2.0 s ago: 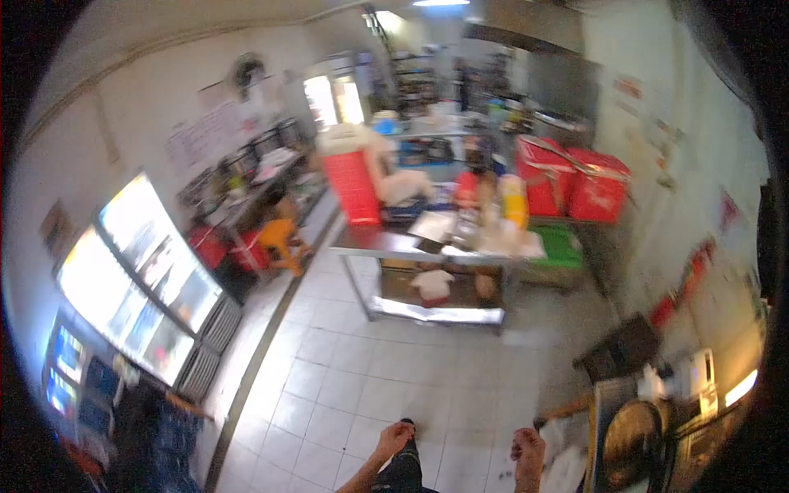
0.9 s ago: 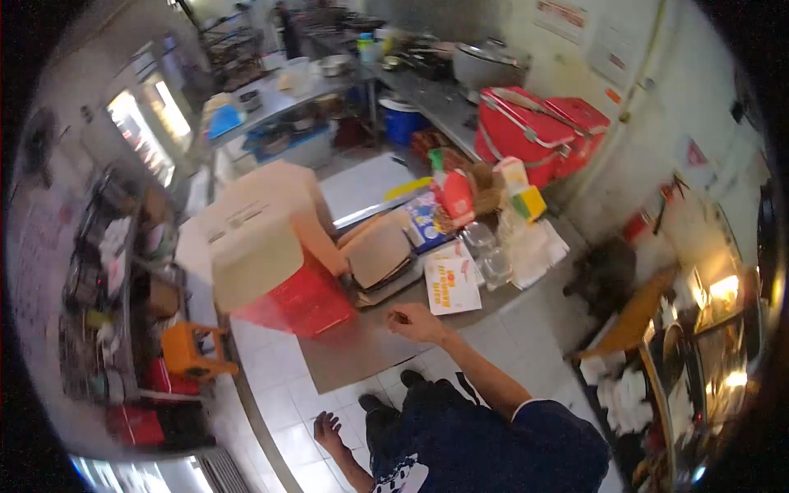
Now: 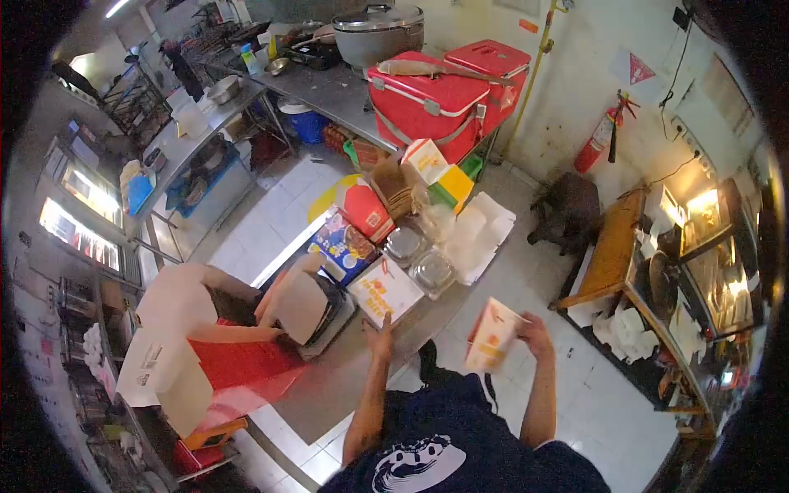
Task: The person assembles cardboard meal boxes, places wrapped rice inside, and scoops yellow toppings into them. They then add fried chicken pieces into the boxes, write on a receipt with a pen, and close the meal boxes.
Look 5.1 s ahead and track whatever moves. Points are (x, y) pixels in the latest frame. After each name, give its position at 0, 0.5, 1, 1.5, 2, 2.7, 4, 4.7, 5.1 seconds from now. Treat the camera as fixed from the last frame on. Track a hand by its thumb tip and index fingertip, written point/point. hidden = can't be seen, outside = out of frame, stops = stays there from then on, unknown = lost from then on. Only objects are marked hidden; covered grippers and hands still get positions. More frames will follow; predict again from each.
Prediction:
yellow and white cardboard meal box: (493, 335) (517, 404) (576, 394) (618, 423) (691, 387) (706, 362) stops
yellow and white cardboard meal box: (386, 292) (393, 288) (585, 323) (670, 394) (718, 367) (728, 363) (729, 374) (723, 365) (711, 376)
left hand: (386, 316)/(373, 313) (387, 309)/(372, 310) (563, 342)/(562, 333) (664, 388)/(667, 381) (713, 367)/(717, 365) (723, 370)/(725, 368) (729, 376)/(730, 377) (726, 365)/(728, 357) (710, 370)/(707, 369)
right hand: (516, 327)/(516, 316) (536, 421)/(534, 418) (584, 417)/(586, 412) (636, 426)/(635, 423) (704, 390)/(706, 387) (728, 362)/(727, 355) (724, 365)/(727, 359) (715, 376)/(715, 374) (707, 381)/(707, 379)

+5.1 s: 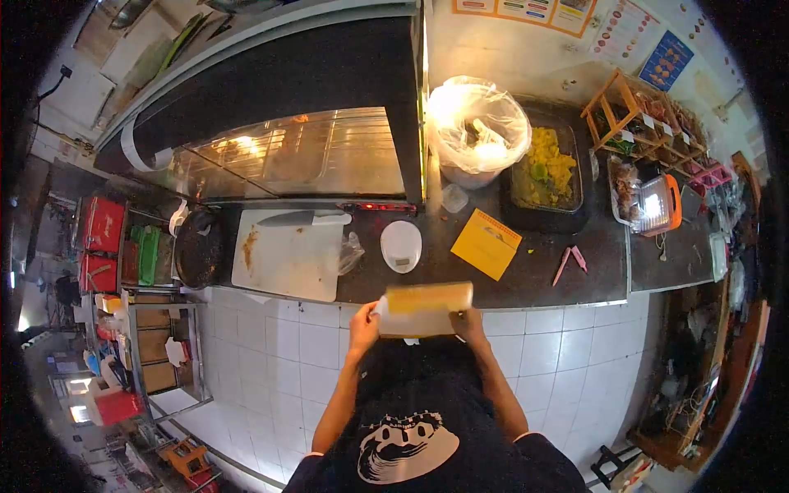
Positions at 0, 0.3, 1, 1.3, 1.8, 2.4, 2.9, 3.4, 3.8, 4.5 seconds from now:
yellow and white cardboard meal box: (486, 244) (486, 244) (486, 244) (486, 244) (508, 256) (455, 281) (448, 302) (436, 313) (426, 319) (439, 314)
yellow and white cardboard meal box: (423, 311) (414, 315) (320, 316) (336, 308) (442, 250) (441, 236) stops
small white kitchen scale: (401, 245) (401, 245) (387, 251) (379, 254) stops
left hand: (378, 310)/(378, 305) (375, 312)/(378, 313) (296, 331)/(307, 332) (312, 316)/(321, 318) (411, 259)/(407, 262) (434, 287)/(430, 267) (427, 328)/(407, 286) (409, 336)/(407, 321) (383, 313)/(375, 298) (391, 321)/(386, 311)
right hand: (452, 310)/(454, 303) (449, 306)/(446, 304) (383, 250)/(402, 224) (439, 242)/(462, 225) (522, 271)/(530, 274) (481, 316)/(490, 299) (475, 280)/(506, 262) (480, 288)/(474, 271) (469, 327)/(458, 313) (465, 321)/(469, 294)

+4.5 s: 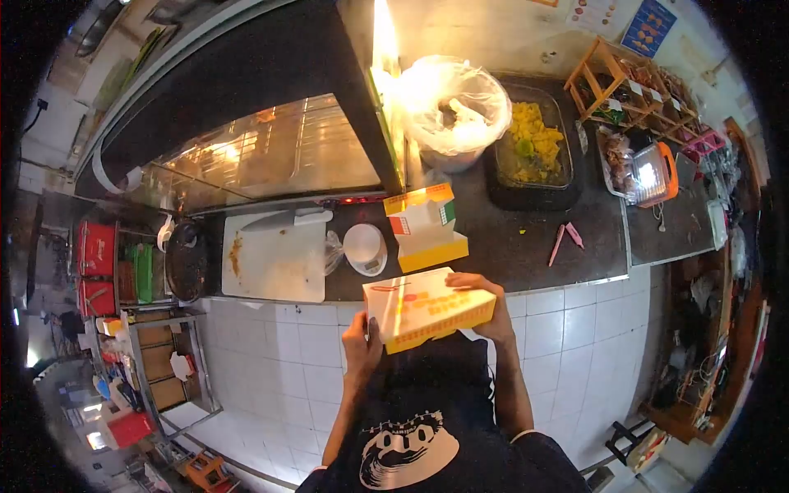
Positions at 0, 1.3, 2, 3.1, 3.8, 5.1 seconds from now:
yellow and white cardboard meal box: (427, 308) (408, 302) (511, 236) hidden hidden hidden
yellow and white cardboard meal box: (425, 228) (425, 228) (425, 236) (414, 253) stops
left hand: (377, 320)/(370, 309) (369, 325)/(361, 303) (404, 262)/(389, 252) (262, 347)/(258, 343) (163, 355)/(166, 354) (75, 287)/(76, 287)
right hand: (451, 315)/(454, 286) (452, 305)/(449, 294) (538, 244)/(540, 237) (280, 325)/(281, 317) (135, 297)/(134, 294) (59, 245)/(58, 245)

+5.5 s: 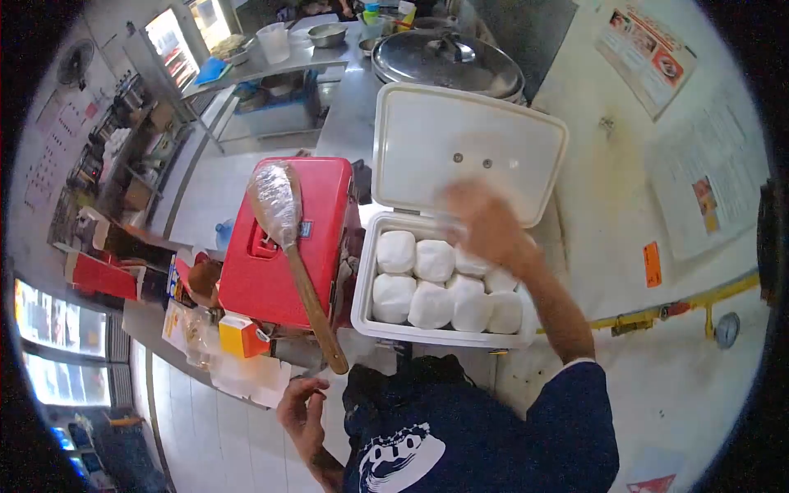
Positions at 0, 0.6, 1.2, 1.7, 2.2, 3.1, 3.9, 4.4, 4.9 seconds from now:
red cooler lid with white underside: (466, 155) (466, 155) (472, 161) (456, 179) hidden hidden hidden hidden hidden
paper-wrapped rice ball: (503, 312) (510, 294) (559, 204) hidden hidden hidden hidden outside outside
paper-wrapped rice ball: (430, 306) (465, 303) (470, 302) (335, 404) (210, 476) outside hidden hidden outside
left hand: (319, 392)/(316, 383) (459, 311)/(455, 289) (465, 330)/(478, 309) (291, 415)/(310, 392) (201, 491)/(199, 477) outside unknown
right hand: (445, 229)/(443, 194) (524, 302)/(509, 273) (557, 218)/(560, 181) (497, 210)/(490, 137) (315, 430)/(322, 407) unknown

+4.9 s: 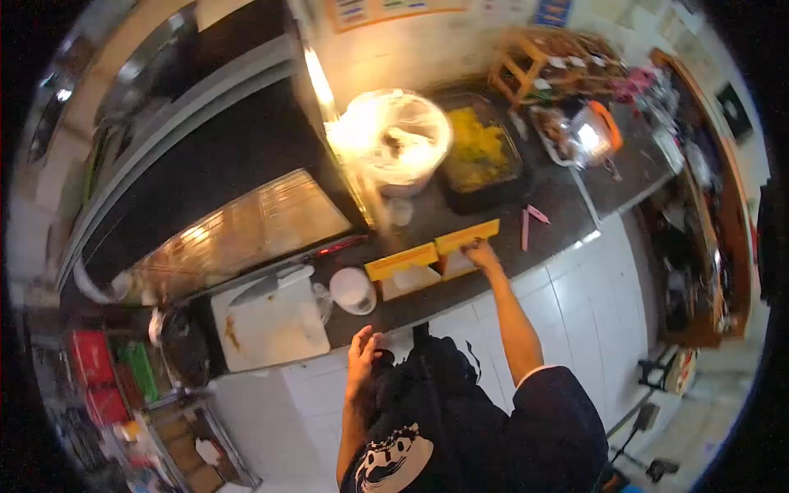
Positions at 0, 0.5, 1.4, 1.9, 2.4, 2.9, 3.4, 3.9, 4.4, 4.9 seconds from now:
small sauce packet: hidden hidden hidden hidden hidden (394, 129) (368, 278) (350, 330) (356, 311) (460, 266)
small sauce packet: hidden hidden hidden hidden hidden hidden (390, 127) (392, 120) (409, 283) hidden
left hand: (372, 338)/(369, 326) (326, 372)/(327, 366) (227, 366)/(231, 363) (270, 335)/(274, 332) (340, 343)/(343, 340) (344, 334)/(345, 329) (372, 274)/(373, 278) (349, 333)/(348, 334) (355, 319)/(351, 318) (411, 313)/(411, 304)
right hand: (462, 245)/(472, 235) (466, 244)/(473, 233) (318, 377)/(325, 365) (395, 236)/(396, 233) (380, 152)/(382, 149) (396, 126)/(399, 123) (392, 141)/(391, 142) (387, 118)/(393, 116) (404, 293)/(407, 282) (465, 266)/(467, 263)

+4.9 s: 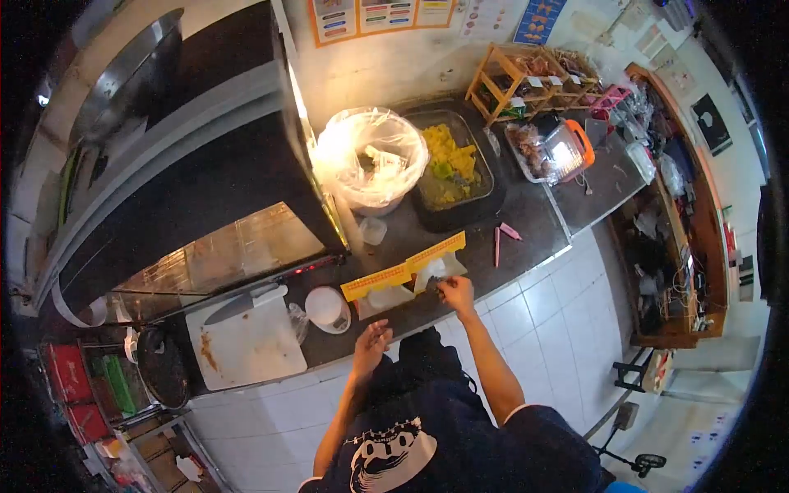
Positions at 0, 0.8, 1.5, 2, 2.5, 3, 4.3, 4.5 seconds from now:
black mesh food cover: (452, 166) (452, 166) (457, 67) (430, 63) stops
green plastic scoop: (441, 170) (441, 170) (441, 170) (443, 174) (450, 150) (447, 166) (440, 195) (445, 189)
left hand: (385, 332)/(385, 323) (495, 247)/(493, 246) (498, 236)/(496, 235) (475, 200)/(460, 213) (467, 195)/(467, 200) (466, 197)/(465, 203) (450, 204)/(442, 207) (453, 198)/(441, 200)
right hand: (438, 285)/(440, 282) (478, 224)/(477, 224) (498, 64)/(487, 68) (455, 181)/(457, 175) (457, 163)/(455, 156) (461, 171)/(461, 172) (451, 188)/(457, 192) (458, 185)/(462, 192)

